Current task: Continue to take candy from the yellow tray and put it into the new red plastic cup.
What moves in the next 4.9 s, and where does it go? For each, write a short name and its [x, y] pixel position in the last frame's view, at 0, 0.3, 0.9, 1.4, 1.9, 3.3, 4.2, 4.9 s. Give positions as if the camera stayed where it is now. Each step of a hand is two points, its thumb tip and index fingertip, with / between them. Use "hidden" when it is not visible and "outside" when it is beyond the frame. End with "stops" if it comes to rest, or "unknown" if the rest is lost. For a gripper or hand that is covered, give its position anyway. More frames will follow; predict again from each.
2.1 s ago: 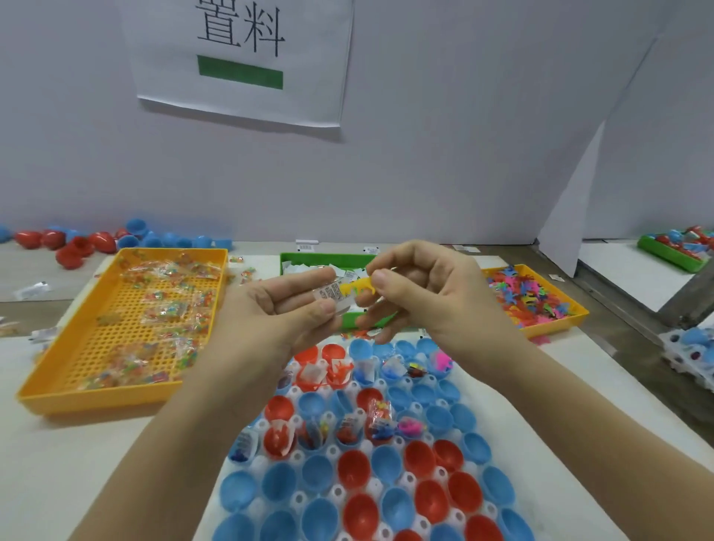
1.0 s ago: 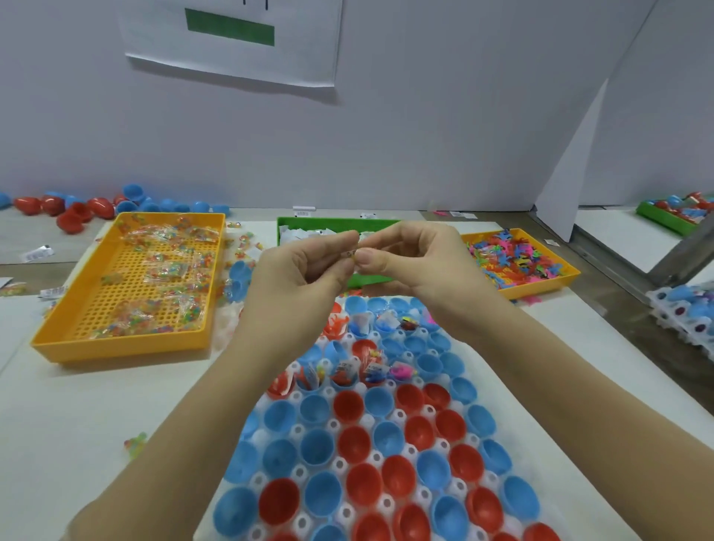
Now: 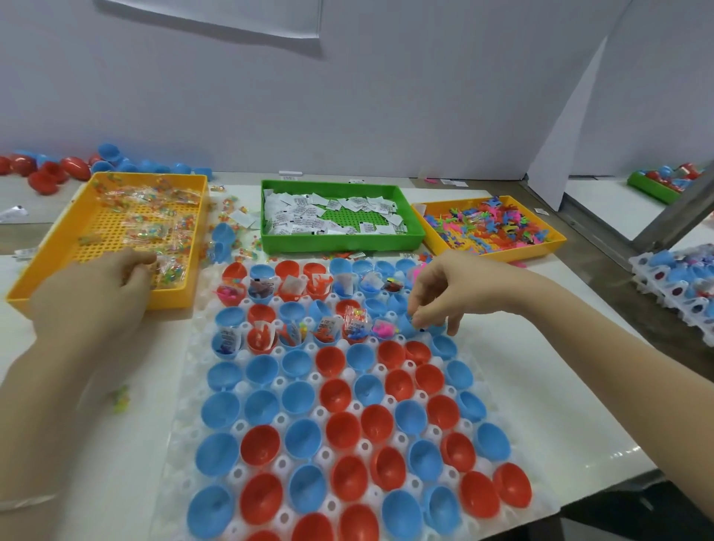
clear candy packet: hidden hidden hidden hidden [213, 180] [255, 181] hidden hidden
white paper slip: hidden hidden hidden hidden hidden [291, 172] [285, 183] [305, 185]
left hand: [135, 259]/[144, 254] [134, 261]/[140, 249] [122, 256]/[86, 228] [77, 238]/[76, 217] [221, 183]/[214, 165] [248, 181]/[250, 164] [287, 198]/[281, 172] [303, 202]/[301, 173]
right hand: [411, 321]/[410, 318] [400, 329]/[394, 310] [406, 323]/[400, 305] [411, 273]/[407, 268] [350, 216]/[348, 215] [292, 159]/[287, 168] [325, 165]/[329, 160] [460, 248]/[456, 233]

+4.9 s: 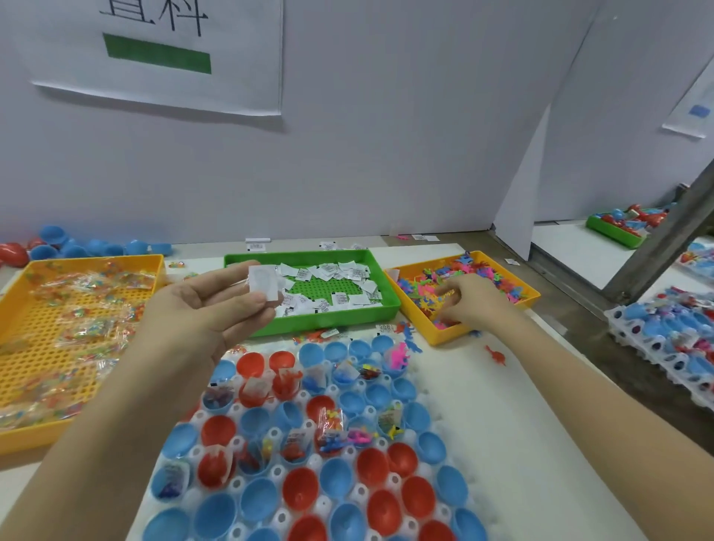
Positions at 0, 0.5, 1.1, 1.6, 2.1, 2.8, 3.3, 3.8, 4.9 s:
white paper slip: [263, 282] [262, 282] [272, 288] [267, 286] [294, 308] hidden hidden hidden hidden
small pink toy: hidden hidden [282, 305] [275, 292] [298, 316] [427, 404] [418, 412] stops
left hand: [261, 304]/[259, 267] [261, 303]/[259, 264] [280, 304]/[274, 268] [284, 306]/[278, 269] [300, 311]/[261, 243] [95, 379]/[100, 340] unknown
right hand: [438, 315]/[433, 297] [446, 305]/[438, 305] [283, 291]/[275, 273] [277, 279]/[273, 265] [295, 313]/[291, 286] [426, 402]/[426, 392] [415, 402]/[410, 402] [409, 418]/[403, 380] [322, 276]/[315, 255]

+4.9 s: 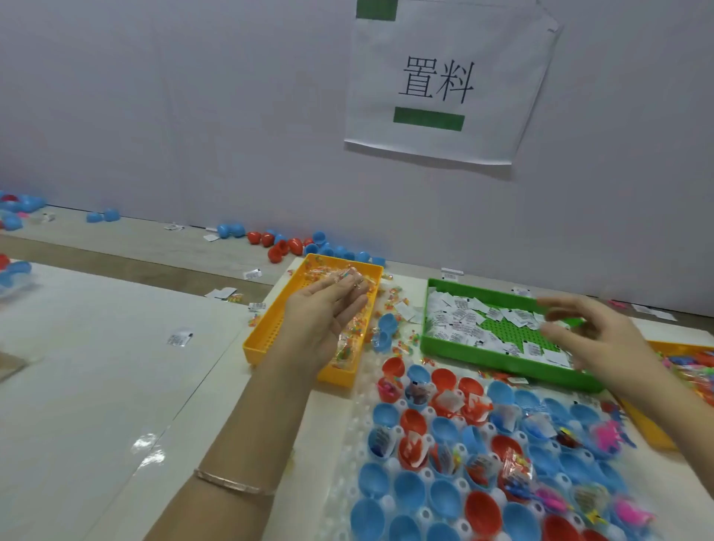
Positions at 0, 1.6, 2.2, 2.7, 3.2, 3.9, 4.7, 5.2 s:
clear candy packet: [351, 277] [458, 316] hidden hidden hidden hidden hidden hidden
white paper slip: hidden [456, 302] [444, 303] [457, 312] [463, 309] [497, 340] [476, 329] [403, 414]
small blue toy: hidden hidden hidden hidden hidden [525, 352] [500, 344] [417, 421]
left hand: [353, 276]/[354, 273] [453, 314]/[462, 302] [441, 314]/[448, 299] [458, 317]/[451, 300] [460, 322]/[464, 305] [492, 350]/[502, 335] [513, 371]/[486, 318] [422, 432]/[378, 318]
right hand: [535, 322]/[533, 300] [456, 295]/[450, 284] [658, 413]/[659, 403] [673, 378]/[688, 371] [683, 367]/[685, 365] [534, 348]/[534, 329] [498, 332]/[500, 329] [414, 421]/[413, 415]

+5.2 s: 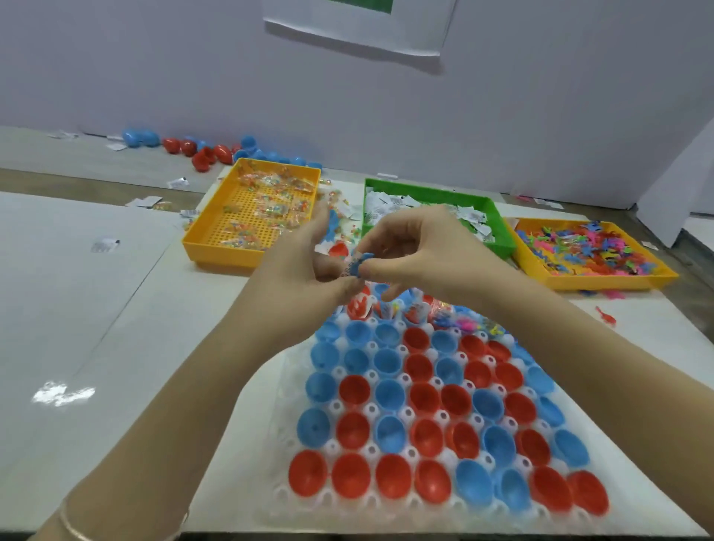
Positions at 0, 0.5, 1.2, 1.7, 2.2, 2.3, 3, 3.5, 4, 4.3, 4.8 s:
white paper slip: [348, 265] [326, 333] hidden hidden hidden hidden hidden hidden hidden hidden hidden
small blue toy: [360, 264] [330, 333] [321, 354] [322, 361] [324, 360] [324, 360] hidden hidden hidden hidden hidden
clear candy packet: hidden hidden hidden hidden hidden hidden hidden [309, 191] [318, 183] [323, 178] [354, 185]
left hand: [365, 278]/[320, 189] [313, 358]/[315, 335] [316, 351]/[317, 354] [314, 347]/[314, 350] [267, 246]/[271, 237] [265, 220]/[271, 207] [276, 188]/[273, 191] [310, 173]/[312, 180] [274, 170]/[276, 167] [315, 175]/[325, 175] [347, 176]/[359, 181]
right hand: [358, 267]/[357, 261] [334, 330]/[328, 328] [319, 353]/[317, 338] [326, 353]/[320, 332] [340, 290]/[337, 286] [344, 279]/[342, 276] [411, 209]/[406, 209] [415, 213]/[415, 210] [407, 224]/[405, 218] [402, 225]/[405, 219] [417, 204]/[418, 206]

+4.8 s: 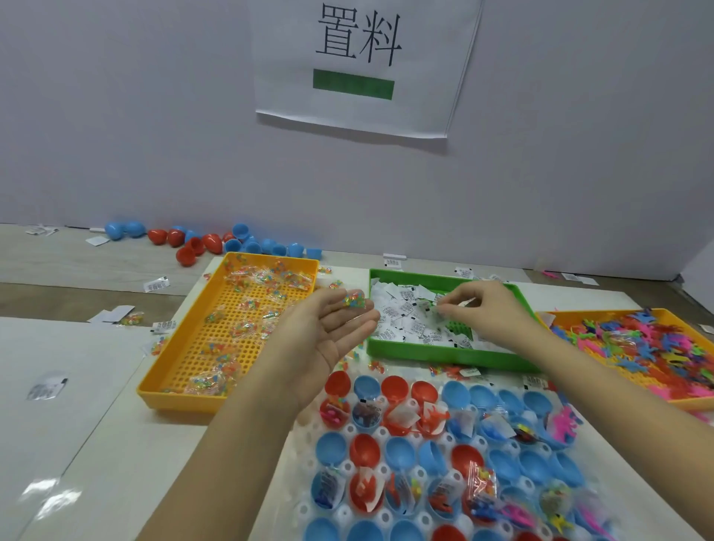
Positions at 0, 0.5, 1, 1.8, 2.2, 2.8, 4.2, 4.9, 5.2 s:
clear candy packet: [356, 301] [376, 309] hidden hidden hidden hidden hidden hidden hidden
white paper slip: [437, 311] [396, 308] [400, 322] [419, 317] [422, 320] [441, 337] [418, 369] [380, 524] outside
small blue toy: hidden hidden hidden hidden hidden [544, 346] [429, 358] [378, 504] outside
left hand: [348, 292]/[363, 294] [357, 294]/[381, 309] [395, 311]/[414, 319] [410, 319]/[418, 320] [415, 324]/[429, 326] [438, 340]/[446, 338] [435, 345]/[450, 339] [347, 495]/[352, 454] outside/[276, 511]
right hand: [433, 306]/[434, 308] [398, 304]/[396, 282] [393, 307]/[382, 298] [620, 392]/[610, 381] [626, 348]/[629, 313] [532, 329]/[525, 316] [437, 353]/[419, 337] [392, 503]/[396, 496] outside

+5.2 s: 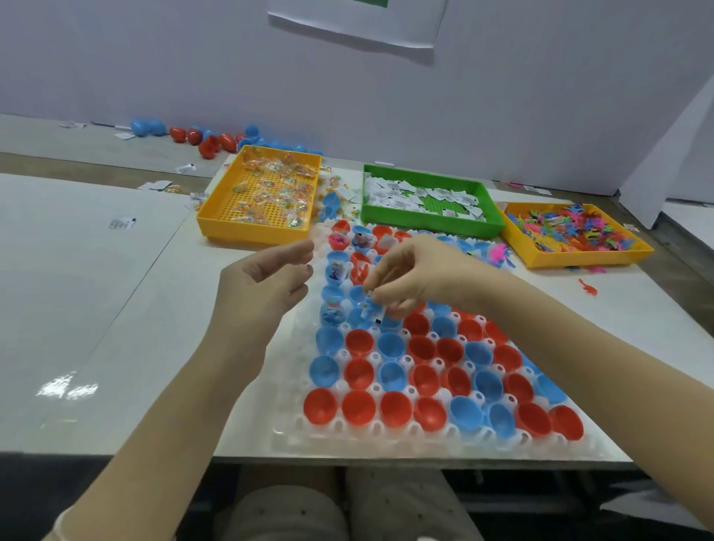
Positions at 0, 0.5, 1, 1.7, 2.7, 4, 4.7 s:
white paper slip: [376, 312] hidden hidden [359, 316] hidden hidden hidden
small blue toy: [371, 306] [363, 314] [358, 317] [360, 317] hidden hidden hidden
clear candy packet: hidden hidden hidden hidden hidden [351, 160] [369, 170]
white paper slip: hidden hidden hidden hidden hidden [406, 189] [401, 159]
left hand: [304, 266]/[312, 240] [246, 263]/[262, 245] [247, 262]/[263, 247] [268, 253]/[285, 241] [284, 171]/[283, 161] [356, 159]/[362, 165] [364, 169]/[367, 166]
right hand: [373, 299]/[368, 295] [368, 305]/[362, 306] [363, 311]/[348, 309] [365, 316]/[346, 294] [395, 207]/[382, 187] [406, 184]/[411, 187] [402, 152]/[400, 145]

